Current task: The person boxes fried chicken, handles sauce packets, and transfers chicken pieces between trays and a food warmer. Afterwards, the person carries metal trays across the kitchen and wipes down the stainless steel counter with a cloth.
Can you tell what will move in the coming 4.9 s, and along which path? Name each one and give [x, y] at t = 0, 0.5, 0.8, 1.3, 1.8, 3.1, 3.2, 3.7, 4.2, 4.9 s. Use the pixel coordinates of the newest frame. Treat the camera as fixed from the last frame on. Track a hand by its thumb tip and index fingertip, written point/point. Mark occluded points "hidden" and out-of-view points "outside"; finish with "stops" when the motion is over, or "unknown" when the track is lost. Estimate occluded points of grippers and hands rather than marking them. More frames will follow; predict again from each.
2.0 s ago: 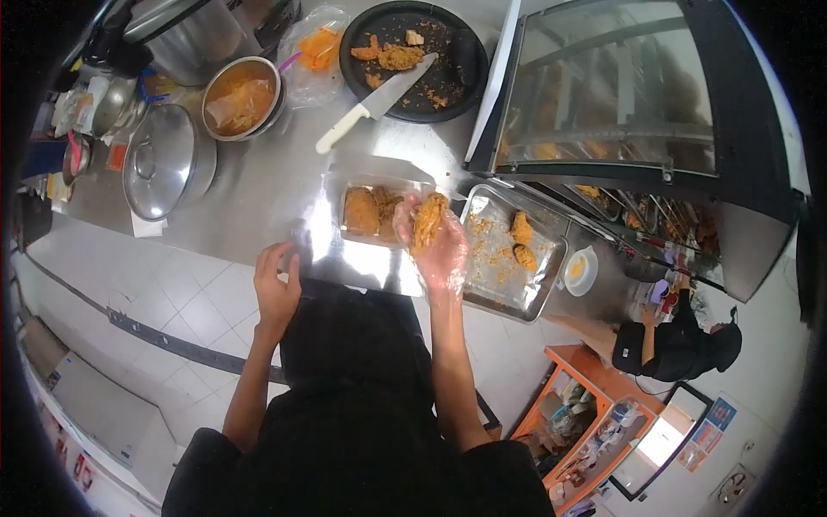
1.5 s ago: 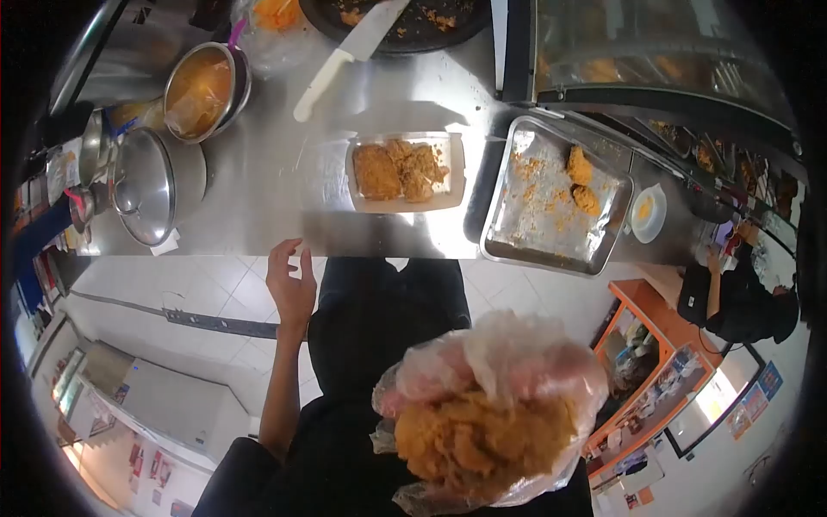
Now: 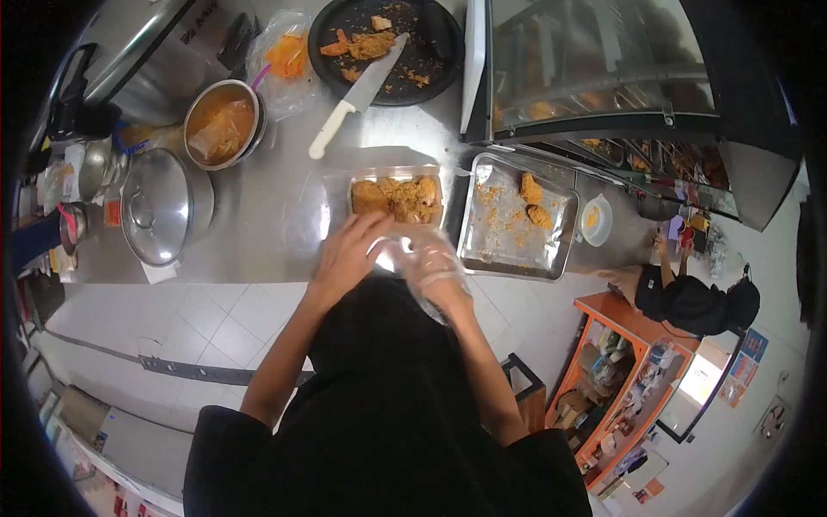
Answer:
paper takeaway box: [397, 196] [397, 196] [397, 196] [398, 202] [375, 200] [583, 282] [595, 280] [637, 258] [642, 241] [644, 241]
left hand: [375, 231]/[378, 216] [337, 214]/[337, 210] [375, 37]/[356, 21] [347, 207]/[335, 201] [355, 200]/[349, 182] [606, 267]/[599, 252] [614, 270]/[607, 257] [625, 270]/[617, 256] [607, 284]/[602, 269] [577, 290]/[565, 287]
right hand: [395, 238]/[397, 231] [389, 293]/[376, 261] [446, 172]/[453, 137] [460, 187]/[497, 175] [423, 221]/[430, 207] [613, 300]/[602, 293] [621, 298]/[610, 293] [657, 268]/[650, 263] [657, 248]/[654, 243] [627, 260]/[623, 257]

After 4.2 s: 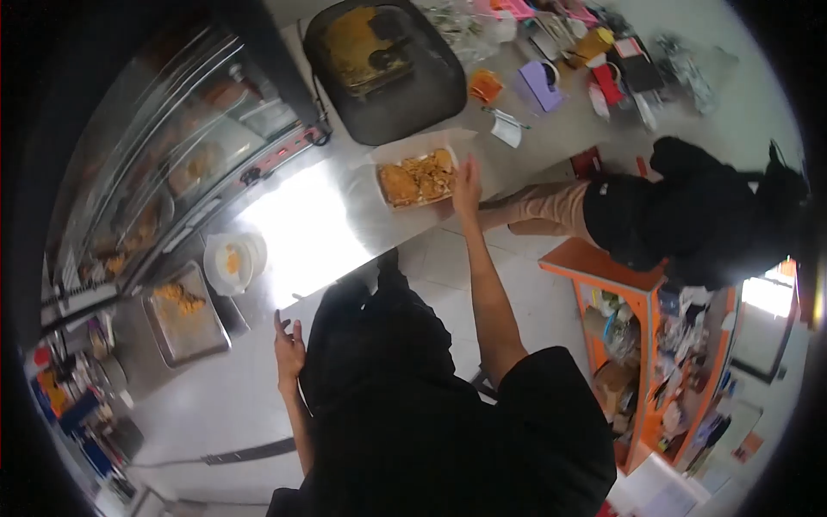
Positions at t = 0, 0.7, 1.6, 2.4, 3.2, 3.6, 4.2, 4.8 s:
food warmer sliding glass door: [194, 149] [194, 149] [194, 149] [194, 149] [194, 149] [159, 139] [148, 159] [148, 159]
left hand: [298, 321]/[276, 307] [248, 352]/[235, 354] [108, 305]/[105, 306] [162, 372]/[157, 366] [149, 380]/[147, 375] [136, 364]/[136, 359] [160, 387]/[160, 383] [158, 381]/[158, 377]
right hand: [457, 162]/[461, 153] [352, 249]/[349, 248] [219, 350]/[219, 344] [139, 345]/[142, 351] [106, 314]/[113, 287] [98, 262]/[88, 257] [81, 288]/[94, 286] [98, 258]/[109, 254]

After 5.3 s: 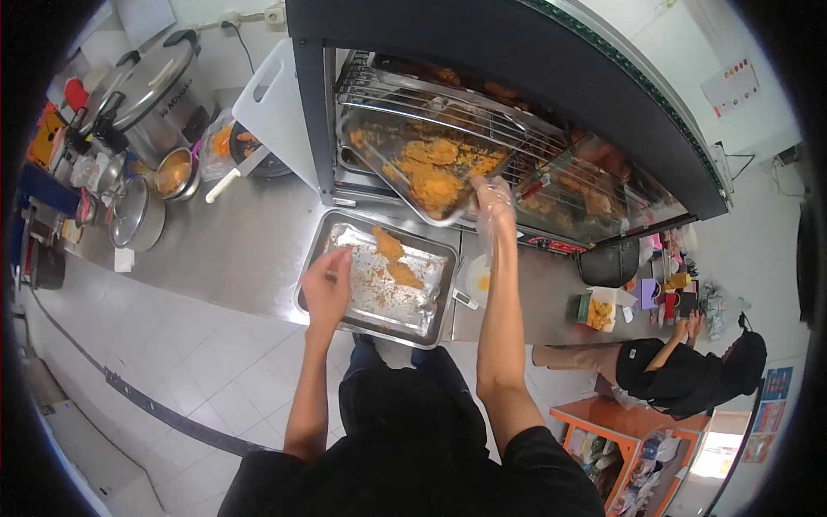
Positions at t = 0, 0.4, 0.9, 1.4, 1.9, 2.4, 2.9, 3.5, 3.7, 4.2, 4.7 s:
metal tray with three chicken pieces: [429, 165] [417, 214] [327, 314] [229, 287] [240, 257] stops
orange sauce packet: hidden hidden hidden hidden hidden [677, 338] [677, 338] [677, 338] [677, 338] [665, 361] [655, 366]
left hand: [347, 254]/[345, 247] [331, 238]/[319, 245] [267, 395]/[257, 400] [185, 330]/[178, 335] [185, 305]/[180, 304] [326, 296]/[326, 282] [379, 292]/[379, 290] [325, 261]/[317, 248] [350, 269]/[329, 251] [344, 278]/[331, 263] [349, 278]/[340, 261]
right hand: [475, 172]/[478, 182] [470, 243]/[472, 236] [387, 350]/[382, 343] [250, 311]/[256, 307] [420, 204]/[420, 202] [331, 312]/[330, 311] [409, 326]/[393, 307] [656, 363]/[659, 361] [667, 364]/[670, 366] [657, 369]/[665, 372] [653, 377]/[655, 376]

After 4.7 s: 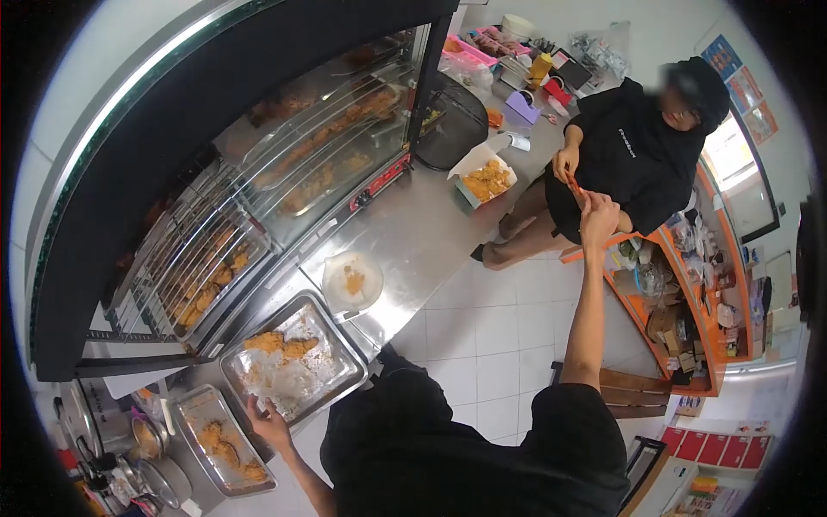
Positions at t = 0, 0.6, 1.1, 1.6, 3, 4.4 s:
orange sauce packet: [575, 189] [575, 200] [580, 197] [515, 219] [224, 407] [244, 426]
left hand: [265, 397]/[251, 392] [265, 408]/[251, 403] [273, 404]/[258, 399] [330, 343]/[316, 324] [233, 401]/[227, 391] [237, 414]/[235, 406]
right hand: [589, 192]/[591, 188] [588, 206]/[590, 200] [595, 204]/[596, 201] [551, 208]/[548, 207] [238, 395]/[232, 385] [215, 362]/[200, 387]

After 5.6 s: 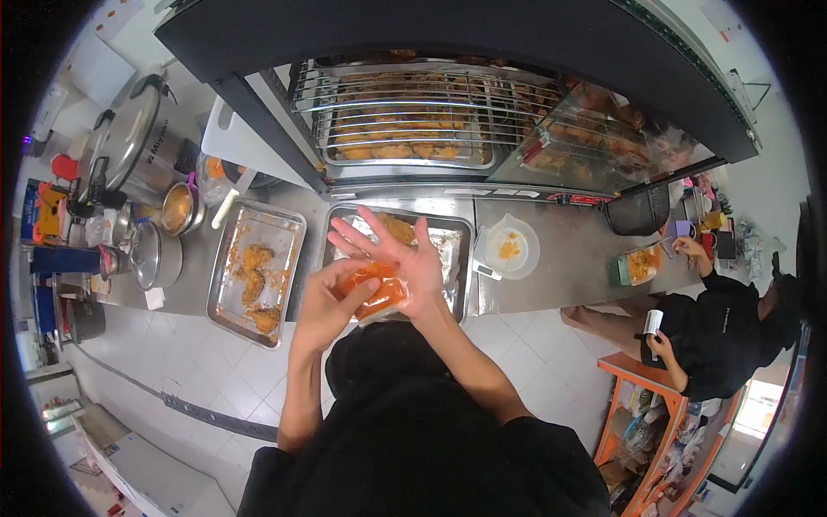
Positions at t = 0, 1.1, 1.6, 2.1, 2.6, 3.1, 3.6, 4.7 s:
orange sauce packet: [376, 291] [279, 296] [297, 292] [300, 290] [300, 292] [334, 284] [312, 291] [291, 300]
left hand: [374, 278]/[373, 266] [254, 289]/[266, 283] [273, 282]/[285, 276] [277, 281]/[288, 275] [280, 284]/[290, 281] [312, 272]/[326, 267] [289, 285]/[299, 278] [272, 294]/[282, 289]

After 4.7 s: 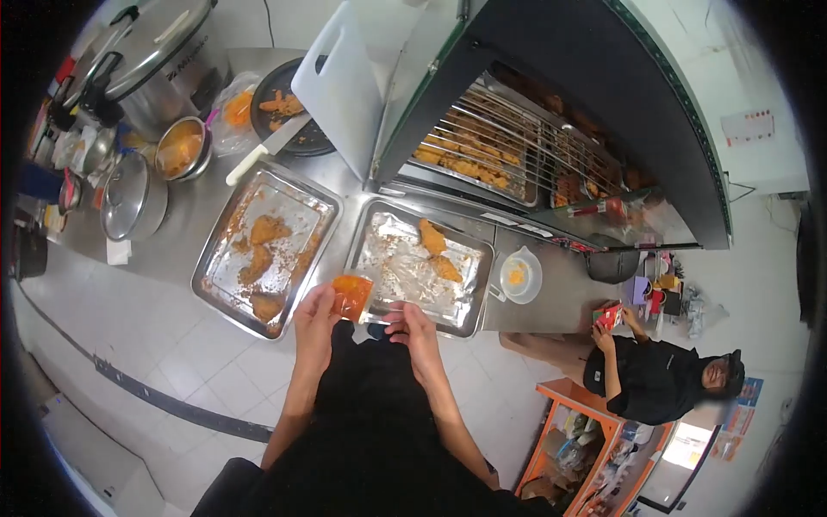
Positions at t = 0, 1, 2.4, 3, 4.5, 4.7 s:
orange sauce packet: [349, 296] [296, 326] hidden hidden hidden hidden
left hand: [328, 286]/[335, 280] [281, 324]/[284, 321] [325, 208]/[325, 199] [434, 283]/[431, 276] [415, 285]/[421, 280] [410, 288]/[417, 283]
right hand: [410, 300]/[392, 302] [367, 328]/[358, 320] [419, 338]/[422, 336] [440, 279]/[437, 279] [584, 414]/[576, 377] [593, 420]/[589, 380]

